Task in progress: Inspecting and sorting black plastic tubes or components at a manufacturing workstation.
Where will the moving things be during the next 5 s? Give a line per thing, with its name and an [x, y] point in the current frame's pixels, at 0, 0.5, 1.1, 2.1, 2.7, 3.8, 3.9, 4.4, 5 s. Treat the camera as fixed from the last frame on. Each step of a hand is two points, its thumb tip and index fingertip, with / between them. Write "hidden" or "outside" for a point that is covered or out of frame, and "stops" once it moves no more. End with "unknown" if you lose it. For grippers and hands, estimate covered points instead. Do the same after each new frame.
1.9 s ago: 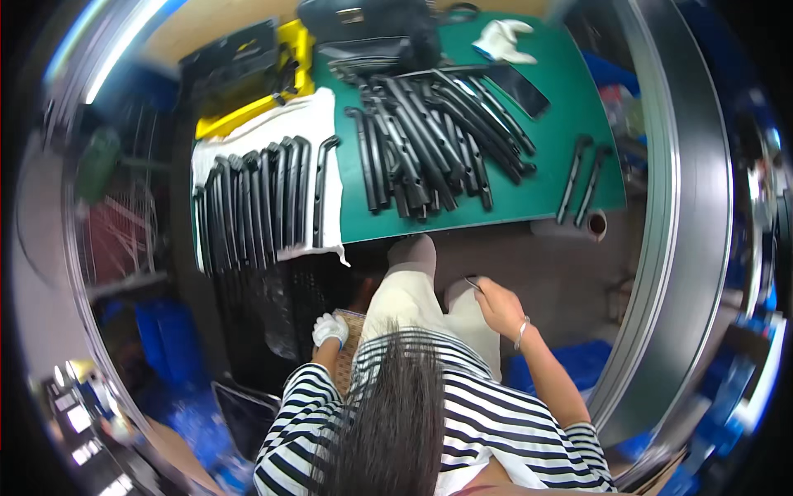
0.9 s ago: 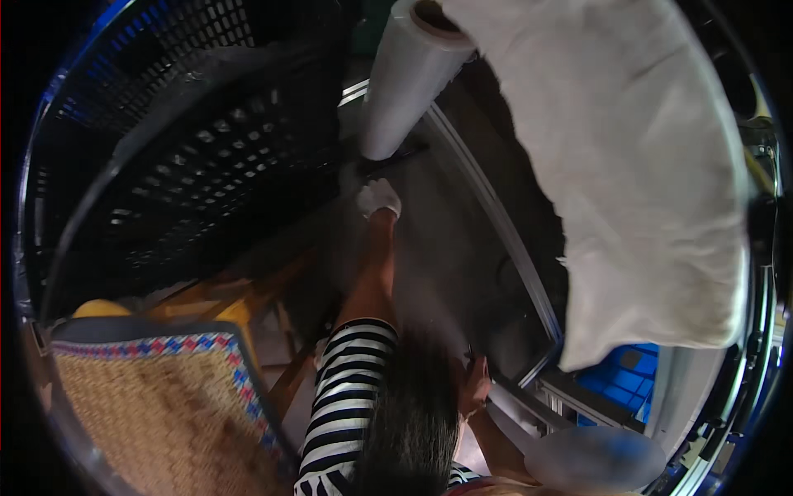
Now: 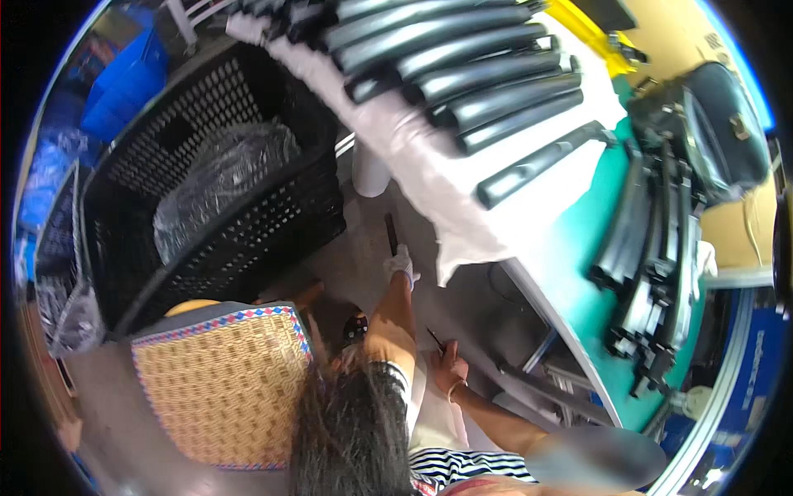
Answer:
black bent plastic tube: [393, 238] [393, 432] [665, 472] [686, 463] hidden outside hidden [674, 492] hidden
slim metal trimming knife: [439, 343] [459, 453] [658, 486] [655, 475] [645, 469] [688, 461] [690, 466] [669, 485] outside
left hand: [406, 245]/[412, 251] [377, 385]/[368, 408] [713, 439]/[685, 459] unknown
right hand: [434, 353]/[444, 347] [452, 458]/[436, 458] [667, 492]/[662, 481] [662, 482]/[644, 483] [650, 479]/[626, 479] [697, 460]/[675, 480] [699, 460]/[686, 475] [685, 473]/[669, 472] outside

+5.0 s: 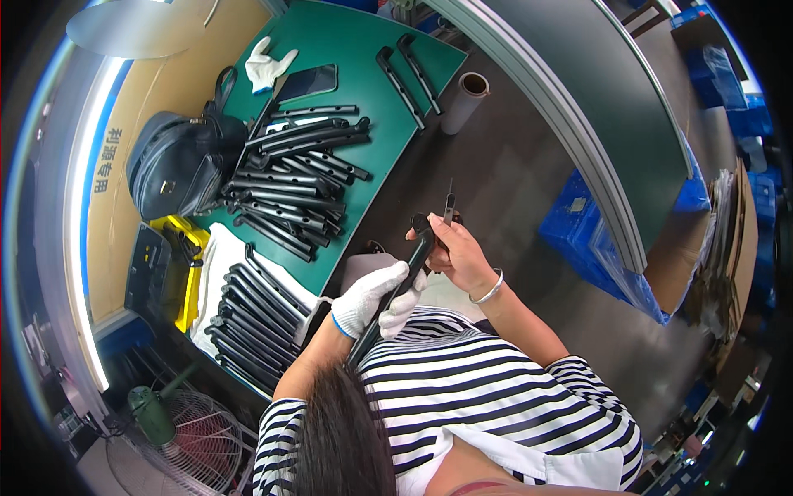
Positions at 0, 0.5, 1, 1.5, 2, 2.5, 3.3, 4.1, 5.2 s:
black bent plastic tube: [394, 291] [394, 311] [381, 326] [387, 326] [397, 336] [393, 352] [405, 327] [398, 329] [404, 335]
slim metal trimming knife: [449, 210] [425, 265] [407, 321] [413, 317] [423, 289] [414, 278] [438, 274] [426, 279] [430, 289]
left hand: [403, 262]/[421, 287] [401, 311]/[399, 311] [386, 335]/[381, 326] [392, 336]/[385, 327] [396, 339]/[403, 338] [409, 312]/[422, 321] [388, 357]/[384, 342] [390, 352]/[383, 343] [395, 340]/[406, 339]
right hand: [433, 216]/[412, 238] [409, 276]/[396, 277] [412, 327]/[414, 319] [419, 322]/[426, 318] [423, 304]/[426, 296] [409, 292]/[413, 296] [428, 283]/[433, 294] [419, 293]/[412, 299] [422, 302]/[416, 306]

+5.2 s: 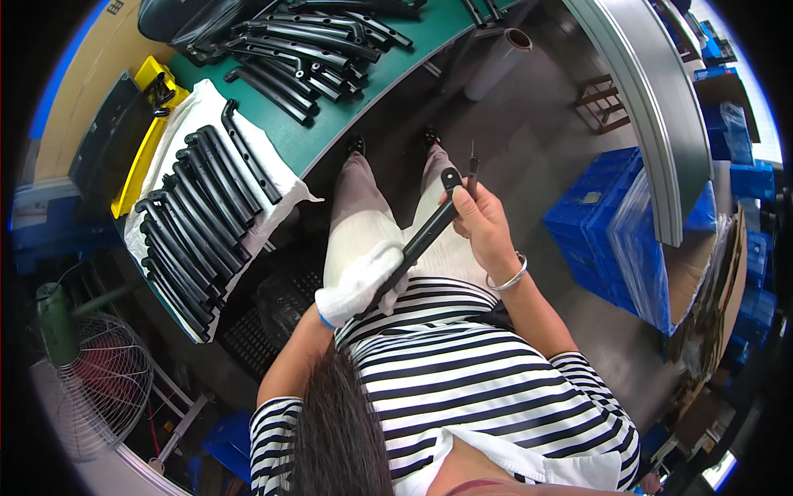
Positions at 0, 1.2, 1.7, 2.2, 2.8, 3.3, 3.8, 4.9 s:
black bent plastic tube: [415, 247] [202, 196] hidden hidden hidden hidden hidden hidden
black bent plastic tube: hidden hidden hidden [303, 54] [362, 203] [404, 219] [398, 248] [397, 228]
slim metal trimming knife: [472, 175] [524, 163] [691, 248] [727, 303] [486, 122] [457, 153] [455, 182] [446, 208]
left hand: [400, 251]/[413, 261] [228, 183]/[199, 190] [264, 96]/[244, 108] [279, 38]/[260, 58] [343, 171]/[380, 208] [410, 232]/[393, 225] [419, 236]/[419, 243] [407, 234]/[400, 239]
right hand: [458, 191]/[443, 202] [518, 187]/[511, 249] [689, 340]/[629, 402] [707, 391]/[646, 432] [461, 140]/[449, 151] [438, 172]/[423, 173] [430, 199]/[421, 194] [455, 216]/[464, 210]

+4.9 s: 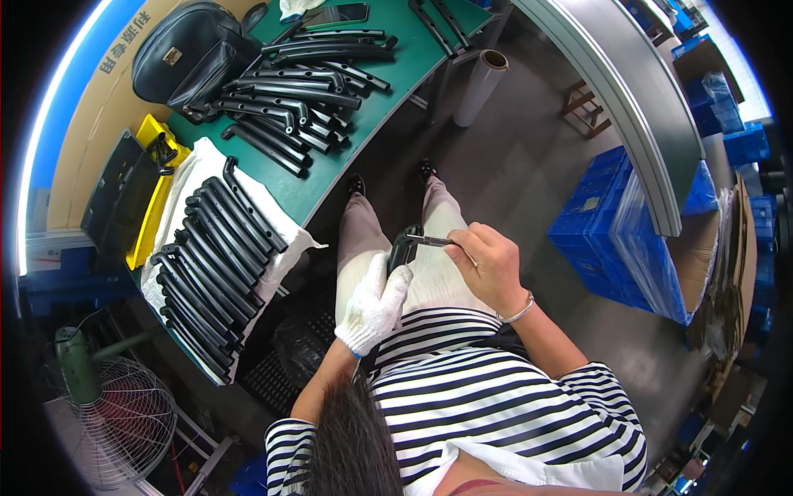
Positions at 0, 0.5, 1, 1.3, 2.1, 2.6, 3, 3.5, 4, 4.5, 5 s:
black bent plastic tube: [395, 265] [400, 266] [418, 274] [432, 248] [419, 254] [405, 280] [397, 282] [286, 254] [340, 239] [374, 253] [367, 164]
slim metal trimming knife: [437, 242] [461, 210] [444, 200] [512, 176] [510, 189] [488, 193] [459, 184] [461, 174] [395, 200] [396, 191] [416, 182]
left hand: [404, 270]/[401, 275] [407, 266]/[409, 277] [440, 246]/[436, 256] [380, 281]/[379, 278] [369, 305]/[371, 278] [393, 283]/[424, 294] [395, 284]/[413, 299] [307, 269]/[293, 266] [356, 261]/[333, 262] [380, 249]/[389, 252] [365, 145]/[364, 144]
right hand: [447, 248]/[455, 241] [460, 222]/[457, 218] [432, 215]/[439, 224] [496, 182]/[495, 193] [494, 199]/[476, 196] [474, 205]/[453, 206] [445, 202]/[430, 210] [451, 185]/[438, 197] [370, 221]/[364, 205] [370, 211]/[372, 208] [409, 216]/[423, 208]

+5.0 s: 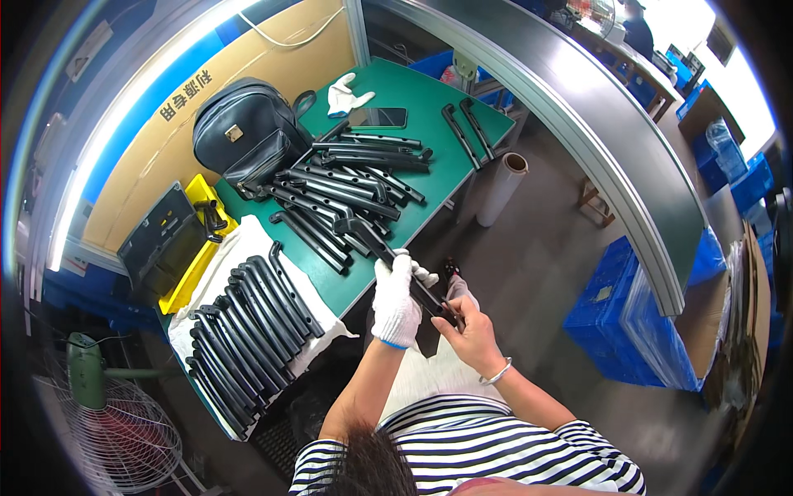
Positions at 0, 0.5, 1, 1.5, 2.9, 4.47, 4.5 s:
black bent plastic tube: [404, 273] [428, 119] [404, 89] stops
black bent plastic tube: [310, 241] [310, 241] [310, 241] [310, 241] [391, 321] [397, 385] [397, 384]
slim metal trimming knife: [444, 290] [456, 140] [424, 121] [396, 106] [434, 270] [440, 331] [440, 329]
left hand: [403, 256]/[402, 254] [417, 305]/[419, 297] [411, 328]/[412, 322] [397, 325]/[401, 324] [397, 352]/[383, 341] [415, 354]/[412, 365] [416, 355]/[413, 365]
right hand: [435, 319]/[448, 312] [444, 149]/[456, 158] [413, 106]/[426, 102] [392, 115]/[405, 122] [416, 274]/[405, 285] [421, 342]/[429, 352] [422, 341]/[430, 351]

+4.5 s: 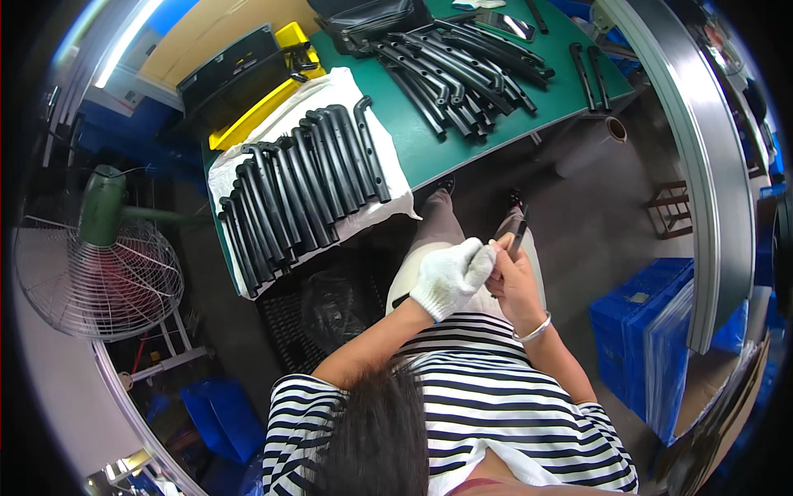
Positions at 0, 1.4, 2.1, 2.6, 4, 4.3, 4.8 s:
black bent plastic tube: [451, 279] [474, 270] [477, 297] [464, 309] [466, 272] [471, 274] [481, 268]
slim metal trimming knife: [518, 237] [565, 234] [548, 249] [538, 251] [538, 246] [531, 259] [546, 235]
left hand: [484, 255]/[474, 266] [390, 259]/[423, 279] [485, 291]/[483, 312] [494, 284]/[497, 300] [480, 280]/[465, 275] [488, 279]/[475, 267] [491, 273]/[483, 253]
right hand: [496, 242]/[498, 257] [551, 229]/[533, 234] [526, 251]/[512, 258] [520, 251]/[495, 258] [541, 253]/[538, 262] [518, 255]/[521, 253] [532, 243]/[518, 240]

